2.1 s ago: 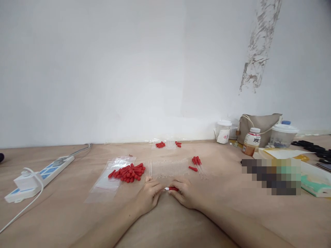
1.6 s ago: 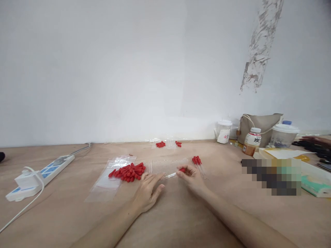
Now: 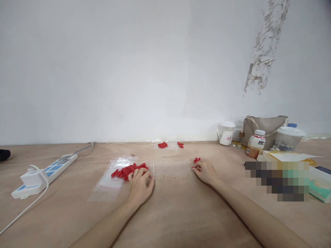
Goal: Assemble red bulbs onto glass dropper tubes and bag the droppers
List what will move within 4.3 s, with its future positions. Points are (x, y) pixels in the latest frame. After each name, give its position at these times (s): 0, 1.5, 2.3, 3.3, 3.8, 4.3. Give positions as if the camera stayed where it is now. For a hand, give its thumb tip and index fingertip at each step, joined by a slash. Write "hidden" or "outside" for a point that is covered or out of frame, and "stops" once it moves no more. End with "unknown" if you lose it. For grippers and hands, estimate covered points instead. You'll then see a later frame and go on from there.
red rubber bulb: (195, 167) (183, 184) (184, 188) (181, 186) (184, 180) (193, 154)
clear glass dropper tube: (153, 172) (173, 183) (174, 188) (170, 186) (172, 185) (197, 168)
left hand: (151, 178)/(151, 180) (166, 185)/(171, 184) (168, 189)/(174, 188) (171, 187)/(173, 190) (168, 188)/(166, 193) (163, 188)/(164, 192)
right hand: (195, 167)/(195, 169) (182, 186)/(177, 186) (181, 189)/(177, 190) (175, 189)/(172, 189) (179, 185)/(180, 183) (193, 156)/(195, 154)

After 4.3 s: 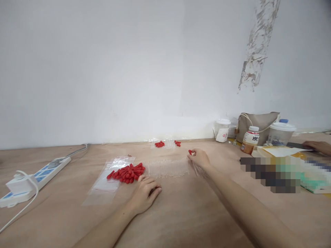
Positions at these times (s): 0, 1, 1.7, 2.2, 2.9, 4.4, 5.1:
red rubber bulb: (190, 152) (188, 159) stops
clear glass dropper tube: hidden hidden (178, 171) (177, 177) (178, 174) (173, 192) (171, 195)
red rubber bulb: hidden hidden hidden hidden (156, 183) (163, 194) (161, 197)
left hand: (161, 187)/(161, 191) (159, 185)/(162, 191) (136, 162)/(136, 164) (142, 165)/(139, 164) (153, 178)/(157, 178) (165, 195)/(168, 199) (166, 198)/(165, 203)
right hand: (190, 154)/(192, 152) (189, 164)/(190, 165) (185, 175)/(180, 175) (185, 178)/(181, 181) (185, 178)/(181, 179) (177, 191)/(173, 196) (177, 195)/(177, 200)

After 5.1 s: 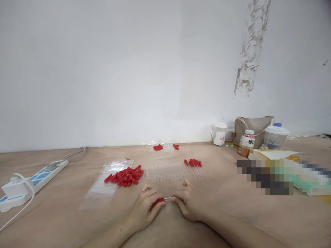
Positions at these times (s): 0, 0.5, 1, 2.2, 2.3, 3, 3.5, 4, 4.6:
red rubber bulb: (159, 200) (160, 192) (188, 160) hidden hidden hidden hidden hidden hidden
clear glass dropper tube: hidden hidden hidden hidden hidden (173, 185) (169, 187) (167, 190) (167, 197)
red rubber bulb: hidden hidden hidden hidden hidden (140, 163) (155, 189) (156, 192) (158, 199)
left hand: (164, 201)/(163, 206) (158, 194)/(162, 186) (157, 196)/(161, 196) (139, 166)/(139, 166) (138, 165)/(138, 163) (141, 164)/(144, 163) (156, 192)/(160, 188) (158, 195)/(160, 193) (161, 199)/(163, 204)
right hand: (175, 198)/(175, 204) (175, 196)/(175, 201) (191, 165)/(194, 171) (187, 165)/(186, 167) (187, 166)/(187, 167) (183, 189)/(175, 189) (177, 188)/(171, 190) (174, 191)/(169, 194) (173, 196)/(169, 200)

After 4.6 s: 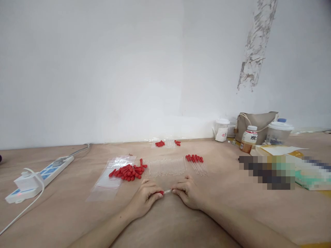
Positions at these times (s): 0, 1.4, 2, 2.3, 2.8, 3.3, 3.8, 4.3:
clear glass dropper tube: (169, 191) (172, 189) (174, 193) (177, 188) (200, 161) hidden hidden hidden
red rubber bulb: (161, 193) (161, 191) (163, 194) (165, 187) (196, 152) hidden hidden hidden
left hand: (163, 193)/(165, 197) (162, 192)/(160, 196) (162, 193)/(158, 200) (161, 196)/(161, 186) (158, 193)/(157, 190) (157, 193)/(157, 191) (136, 159)/(135, 161) (143, 152)/(141, 150)
right hand: (174, 191)/(171, 194) (178, 187)/(178, 190) (180, 190)/(181, 195) (183, 186)/(183, 191) (201, 160)/(201, 166) (196, 163)/(197, 166) (188, 161)/(188, 162) (187, 162)/(186, 163)

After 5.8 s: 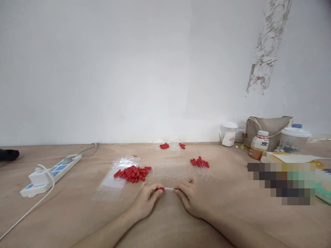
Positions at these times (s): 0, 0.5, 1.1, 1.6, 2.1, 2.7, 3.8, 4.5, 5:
clear glass dropper tube: (171, 189) (171, 195) (171, 199) (170, 195) (208, 165) hidden hidden hidden hidden
red rubber bulb: (161, 189) (162, 196) (161, 201) (162, 195) (201, 160) hidden hidden hidden hidden
clear glass dropper tube: hidden hidden hidden hidden hidden hidden (187, 163) (184, 180) (183, 181)
left hand: (162, 189)/(164, 193) (165, 196)/(166, 201) (167, 203)/(168, 204) (164, 196)/(170, 195) (162, 197)/(167, 194) (162, 198)/(166, 195) (162, 199)/(165, 199) (152, 168)/(152, 167) (156, 164)/(159, 164)
right hand: (179, 190)/(174, 193) (178, 193)/(176, 199) (176, 198)/(177, 206) (177, 196)/(175, 201) (202, 163)/(201, 170) (199, 165)/(203, 172) (191, 164)/(191, 166) (191, 183)/(184, 182) (190, 183)/(185, 184)

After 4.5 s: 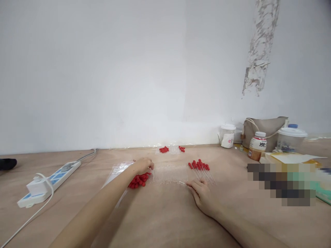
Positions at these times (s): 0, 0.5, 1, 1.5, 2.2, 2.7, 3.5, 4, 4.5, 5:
clear glass dropper tube: (185, 184) (184, 185) (178, 189) (173, 194) (174, 199) (174, 202) (194, 171) hidden hidden hidden
red rubber bulb: (152, 168) (157, 172) (161, 190) (163, 194) (164, 200) (164, 203) (189, 162) hidden hidden hidden
left hand: (152, 172)/(152, 172) (156, 168)/(158, 169) (163, 193)/(165, 189) (166, 195)/(170, 198) (168, 201)/(170, 205) (169, 203)/(170, 207) (158, 198)/(161, 194) (159, 199)/(161, 197) (158, 199)/(161, 198) (137, 175)/(131, 178)
right hand: (191, 187)/(184, 186) (191, 187)/(185, 188) (184, 190)/(180, 193) (180, 195)/(177, 199) (180, 198)/(177, 202) (177, 200)/(179, 208) (194, 168)/(196, 177) (195, 168)/(198, 174) (186, 171)/(189, 172) (187, 169)/(189, 171)

